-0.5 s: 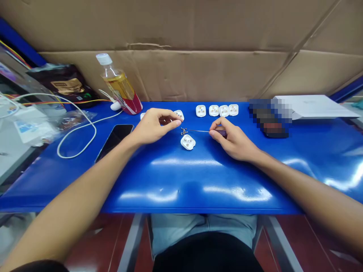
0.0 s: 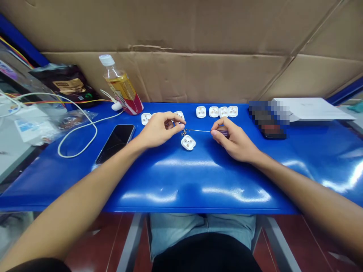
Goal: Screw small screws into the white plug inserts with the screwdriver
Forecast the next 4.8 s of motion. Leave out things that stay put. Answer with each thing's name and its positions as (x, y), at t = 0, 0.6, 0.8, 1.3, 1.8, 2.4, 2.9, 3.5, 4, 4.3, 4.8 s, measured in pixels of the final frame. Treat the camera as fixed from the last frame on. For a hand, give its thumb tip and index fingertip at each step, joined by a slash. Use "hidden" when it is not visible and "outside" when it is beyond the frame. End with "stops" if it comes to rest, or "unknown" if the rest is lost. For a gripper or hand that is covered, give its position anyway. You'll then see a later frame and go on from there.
screwdriver with red and purple handle: (210, 131) (213, 131) (213, 132) (216, 134) (217, 135) (217, 135) (218, 134) (217, 136) (216, 143) stops
small dark screw: (187, 130) (189, 127) (189, 128) (191, 131) (194, 133) (191, 134) (194, 133) (193, 136) (193, 145) stops
left hand: (186, 127)/(186, 125) (191, 131)/(190, 128) (191, 130)/(189, 128) (190, 133)/(191, 132) (192, 135)/(193, 135) (195, 140)/(196, 133) (193, 136)/(195, 134) (192, 150)/(200, 133) (192, 150)/(196, 136) stops
right hand: (212, 131)/(214, 133) (217, 132)/(217, 134) (217, 133)/(218, 134) (218, 133)/(221, 135) (219, 138)/(218, 135) (219, 140)/(221, 135) (220, 139)/(223, 134) (220, 139)/(222, 137) (217, 146)/(218, 144) stops

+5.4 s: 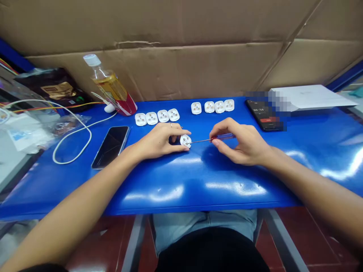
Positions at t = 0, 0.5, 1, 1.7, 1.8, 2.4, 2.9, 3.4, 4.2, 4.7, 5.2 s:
right hand: (213, 143)/(212, 139) (214, 141)/(211, 132) (213, 138)/(213, 129) (214, 139)/(213, 130) (213, 139)/(213, 129) (213, 139)/(212, 130) (213, 138)/(213, 131) (214, 138)/(212, 129) (214, 139)/(212, 129) (212, 138)/(215, 136) (208, 134)/(218, 141)

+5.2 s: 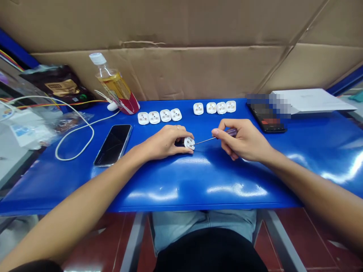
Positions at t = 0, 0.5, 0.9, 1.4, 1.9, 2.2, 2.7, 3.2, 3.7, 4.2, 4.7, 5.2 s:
screwdriver with red and purple handle: (216, 138) (216, 136) (215, 135) (223, 127) (218, 134) (219, 135) (218, 135) (213, 127) (203, 129) (203, 129) (208, 125) (210, 128)
white plug insert: (189, 144) (190, 143) (188, 141) (188, 147) (188, 107) (188, 111) stops
white plug insert: (199, 109) (199, 109) (199, 109) (199, 109) (199, 109) (199, 109) (200, 108) (189, 122) (179, 145) (180, 145) (190, 140) (190, 140)
left hand: (195, 154)/(195, 141) (195, 154)/(194, 142) (194, 151)/(196, 138) (193, 149)/(181, 146) (190, 106)/(190, 106) (190, 107)/(190, 107) (201, 105)/(200, 101) (192, 118)/(189, 117) (183, 142)/(182, 136) (180, 151)/(183, 141) (186, 134)/(182, 128) (187, 131)/(186, 127)
right hand: (211, 133)/(221, 140) (210, 139)/(213, 144) (209, 134)/(212, 138) (218, 124)/(221, 129) (214, 132)/(216, 137) (214, 134)/(216, 138) (218, 137)/(216, 132) (212, 131)/(216, 130) (206, 130)/(211, 130) (205, 130)/(211, 130) (211, 127)/(219, 126) (213, 131)/(222, 131)

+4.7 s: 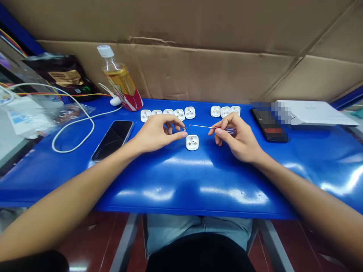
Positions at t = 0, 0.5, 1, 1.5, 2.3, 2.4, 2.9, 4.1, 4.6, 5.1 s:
screwdriver with red and purple handle: (213, 128) (215, 132) (215, 134) (216, 137) (217, 140) (216, 140) (217, 141) (219, 141) stops
small dark screw: (188, 125) (188, 128) (188, 132) (187, 133) (191, 140) (190, 139) (190, 139) hidden hidden hidden
left hand: (189, 136)/(185, 129) (190, 133)/(189, 129) (191, 134)/(188, 133) (193, 142)/(193, 131) (196, 152)/(195, 140) (196, 152)/(195, 141) (196, 152)/(194, 142) (196, 154)/(197, 139) stops
right hand: (216, 131)/(224, 131) (217, 136)/(227, 136) (218, 137)/(228, 137) (218, 140)/(227, 140) (216, 144)/(226, 143) (216, 144)/(226, 144) (217, 145)/(226, 143) (217, 143)/(226, 137) (220, 140)/(228, 130) (220, 137)/(227, 131)

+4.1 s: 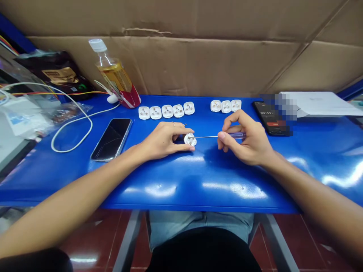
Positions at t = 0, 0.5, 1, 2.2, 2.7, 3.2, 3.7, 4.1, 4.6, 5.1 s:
screwdriver with red and purple handle: (219, 136) (220, 135) (220, 134) (220, 133) (220, 134) (220, 136) (219, 135) (218, 133) (217, 132) (217, 128)
right hand: (216, 138)/(226, 132) (220, 135)/(228, 124) (220, 132)/(227, 125) (219, 132)/(220, 123) (220, 131)/(219, 124) (220, 131)/(220, 127) (220, 130)/(219, 125) (216, 129)/(219, 131) (213, 131)/(221, 133) (217, 127)/(220, 128)

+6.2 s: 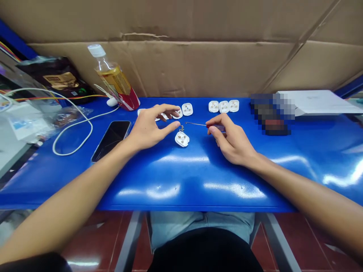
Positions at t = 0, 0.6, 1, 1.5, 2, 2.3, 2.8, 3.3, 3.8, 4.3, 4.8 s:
screwdriver with red and purple handle: (206, 125) (208, 126) (209, 128) (212, 134) (212, 135) (210, 135) (210, 137) stops
small dark screw: (187, 122) (183, 121) (183, 124) (185, 134) (185, 135) (184, 136) (184, 139) (183, 143) (183, 144) hidden hidden
left hand: (181, 124)/(181, 110) (188, 128)/(184, 120) (187, 127)/(183, 122) (186, 137)/(185, 132) (186, 138)/(186, 134) (186, 139)/(187, 138) (186, 149)/(194, 134) (182, 152)/(187, 134) (182, 150)/(185, 137) stops
right hand: (210, 129)/(206, 126) (215, 131)/(210, 125) (215, 133)/(211, 127) (218, 135)/(214, 133) (217, 136)/(212, 135) (215, 135)/(212, 135) (210, 144)/(212, 138) (209, 145)/(211, 140) (209, 146)/(209, 141) (209, 145)/(210, 141) (212, 142)/(212, 138)

